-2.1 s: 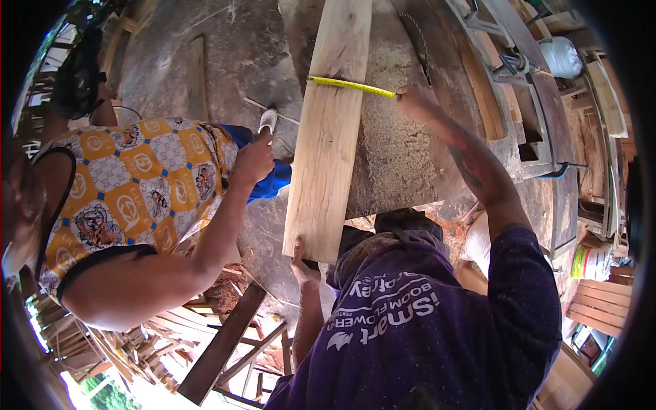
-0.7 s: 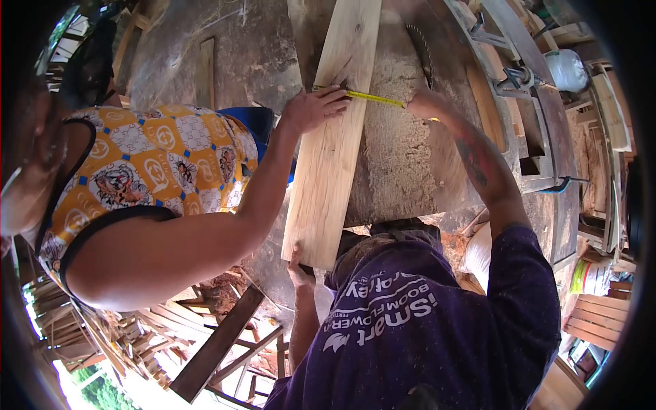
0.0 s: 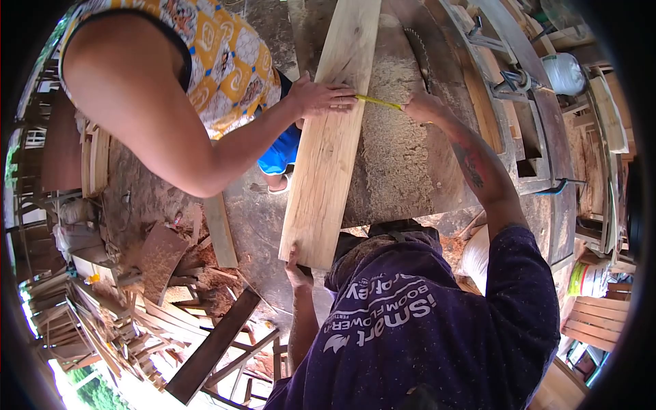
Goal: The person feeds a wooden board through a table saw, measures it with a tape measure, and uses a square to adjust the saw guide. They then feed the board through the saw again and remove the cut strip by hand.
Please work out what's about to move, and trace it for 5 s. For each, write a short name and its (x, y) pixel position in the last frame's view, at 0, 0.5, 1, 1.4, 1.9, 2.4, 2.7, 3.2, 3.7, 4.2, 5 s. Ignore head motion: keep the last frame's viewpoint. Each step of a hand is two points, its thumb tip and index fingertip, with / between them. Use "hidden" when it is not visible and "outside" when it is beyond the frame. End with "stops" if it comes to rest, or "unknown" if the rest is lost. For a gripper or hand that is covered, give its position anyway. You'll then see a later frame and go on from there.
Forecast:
light wooden board: (333, 118) (332, 117) (333, 115) (338, 99) (338, 120) stops
orange tape measure with yellow blade: (409, 108) (409, 107) (409, 108) (422, 146) (445, 224) (454, 283) (454, 274) (448, 263) (394, 303) (282, 334) hidden
left hand: (295, 250)/(294, 240) (293, 250)/(294, 241) (294, 249)/(294, 239) (290, 251)/(297, 240) (413, 277)/(420, 263) (445, 285)/(445, 277) (446, 278)/(445, 271) (430, 295)/(426, 287) (374, 332)/(373, 324) (293, 346)/(290, 346) (270, 379)/(269, 377)
right hand: (410, 111)/(411, 109) (411, 113)/(410, 112) (411, 114)/(410, 112) (418, 144)/(424, 140) (417, 281)/(414, 286) (472, 269)/(456, 268) (465, 254)/(449, 261) (453, 254)/(441, 261) (391, 303)/(383, 306) (267, 331)/(275, 340) (285, 359)/(288, 352)

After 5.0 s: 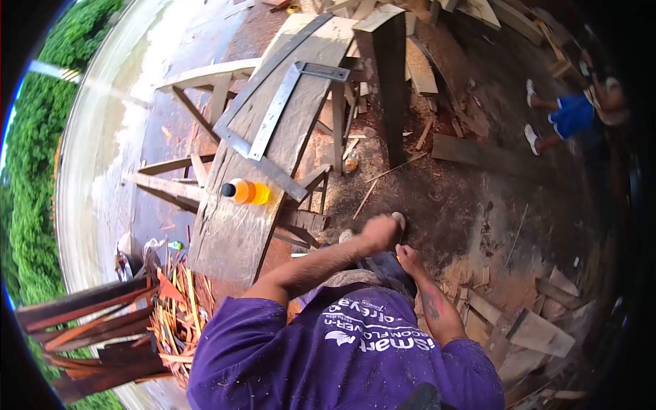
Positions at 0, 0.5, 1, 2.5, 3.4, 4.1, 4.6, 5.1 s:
light wooden board: (541, 334) (541, 334) (541, 334) (538, 304) (560, 311) (560, 311) (560, 311) (560, 323)
metal try square with black handle: (256, 159) hidden hidden (464, 394) (511, 360) (513, 360) (516, 354) (517, 350)
left hand: (390, 231)/(391, 227) (260, 131)/(257, 129) (409, 143)/(412, 134) (548, 255)/(546, 252) (527, 384)/(526, 378) (515, 375)/(514, 371) (520, 372)/(524, 368) (550, 347)/(560, 343)
right hand: (399, 247)/(401, 249) (460, 307)/(459, 309) (483, 334)/(481, 335) (479, 398)/(478, 401) (527, 363)/(526, 364) (506, 392)/(514, 392) (516, 390)/(522, 389) (513, 385)/(518, 381)

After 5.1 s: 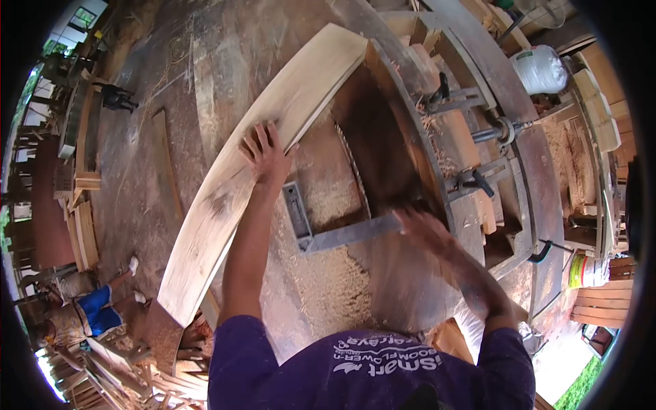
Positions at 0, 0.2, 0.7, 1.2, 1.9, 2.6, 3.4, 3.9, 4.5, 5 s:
light wooden board: (244, 159) (241, 155) (224, 183) stops
metal try square with black handle: (338, 237) (343, 237) (343, 243) (353, 230) stops
left hand: (295, 146)/(270, 123) (289, 134)/(263, 113) (346, 222)/(334, 188) (347, 244)/(349, 221) (370, 243)/(367, 218) (369, 238)/(364, 214) (369, 241)/(365, 220) stops
right hand: (407, 229)/(397, 210) (404, 233)/(397, 210) (407, 232)/(397, 212) (460, 176)/(478, 154) (473, 163)/(480, 163) (480, 170)/(475, 176) (473, 191)/(473, 178) (470, 189)/(475, 181) (478, 192)/(475, 184) (471, 192)/(474, 177)

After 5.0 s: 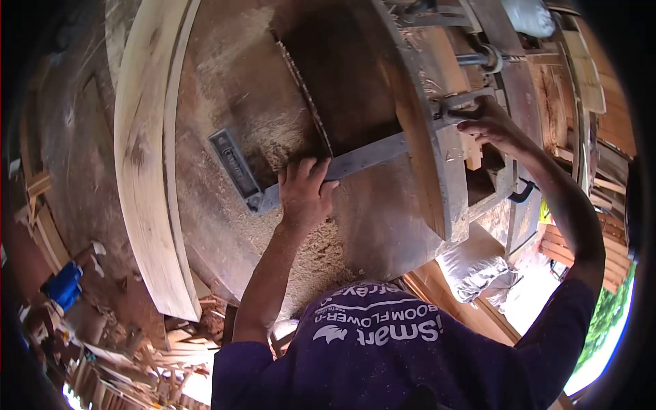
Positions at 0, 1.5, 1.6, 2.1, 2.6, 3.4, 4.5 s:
black T-handle clamp screw: hidden (416, 11) outside (418, 3) hidden hidden hidden
right hand: (464, 127)/(465, 108) outside (399, 4)/outside outside outside (292, 102)/(300, 75) (294, 97)/(301, 65)

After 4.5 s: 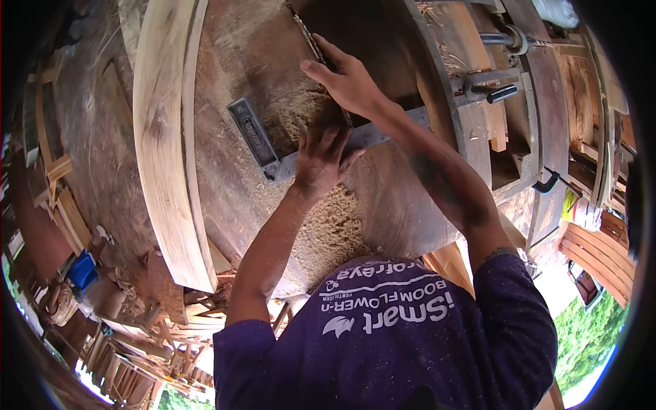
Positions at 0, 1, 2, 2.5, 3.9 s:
wooden saw guide fence: (433, 82) (433, 82) (443, 103) (444, 102) (451, 105)
right hand: (311, 66)/(318, 36) (482, 118)/(472, 105) (474, 120)/(450, 103) (476, 119)/(458, 105) (497, 93)/(497, 76)

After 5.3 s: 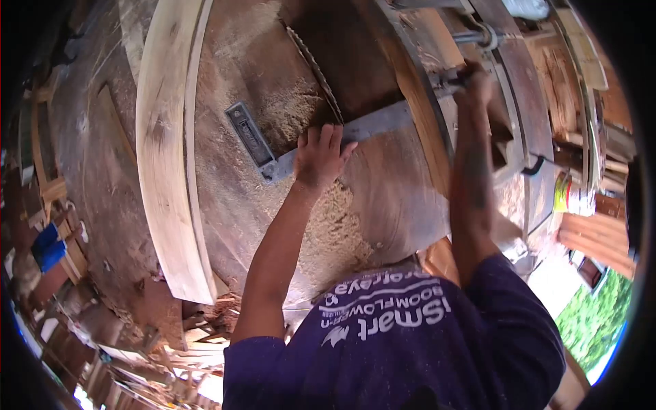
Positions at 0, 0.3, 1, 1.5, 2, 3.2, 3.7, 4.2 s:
light wooden board: (164, 133) (164, 133) (164, 133) (164, 133) (161, 88) (140, 45) (129, 43) (129, 43)
metal try square with black handle: (323, 141) (326, 143) (328, 140) (282, 17) (147, 168) (109, 187) (222, 52) (260, 30)
left hand: (354, 147)/(340, 127) (354, 145)/(340, 124) (355, 147)/(340, 127) (309, 26)/(282, 8) (175, 184)/(149, 186) (115, 172)/(111, 176) (242, 49)/(229, 34) (284, 31)/(284, 9)
right hand: (468, 62)/(460, 59) (476, 58)/(472, 58) (462, 87)/(469, 77) (462, 89)/(466, 74) (463, 86)/(467, 74) (153, 45)/(163, 11) (435, 8)/outside (449, 10)/outside

